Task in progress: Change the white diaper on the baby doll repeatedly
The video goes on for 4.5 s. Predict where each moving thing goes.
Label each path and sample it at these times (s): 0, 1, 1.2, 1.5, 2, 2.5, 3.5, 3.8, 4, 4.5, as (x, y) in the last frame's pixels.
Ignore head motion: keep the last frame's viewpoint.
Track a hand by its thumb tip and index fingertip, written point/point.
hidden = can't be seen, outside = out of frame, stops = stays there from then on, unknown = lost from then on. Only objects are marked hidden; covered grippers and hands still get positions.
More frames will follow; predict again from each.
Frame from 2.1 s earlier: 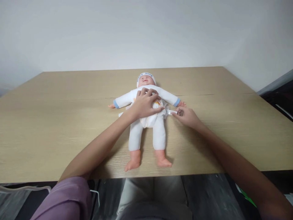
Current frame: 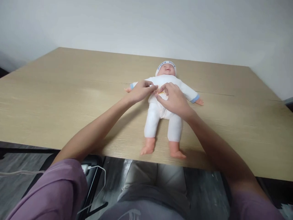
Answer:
right hand: (158, 95)/(160, 94) (160, 91)/(166, 95) (162, 90)/(169, 95) (166, 123)/(168, 122) (167, 121)/(170, 120) (167, 122)/(168, 118) (173, 114)/(175, 116) stops

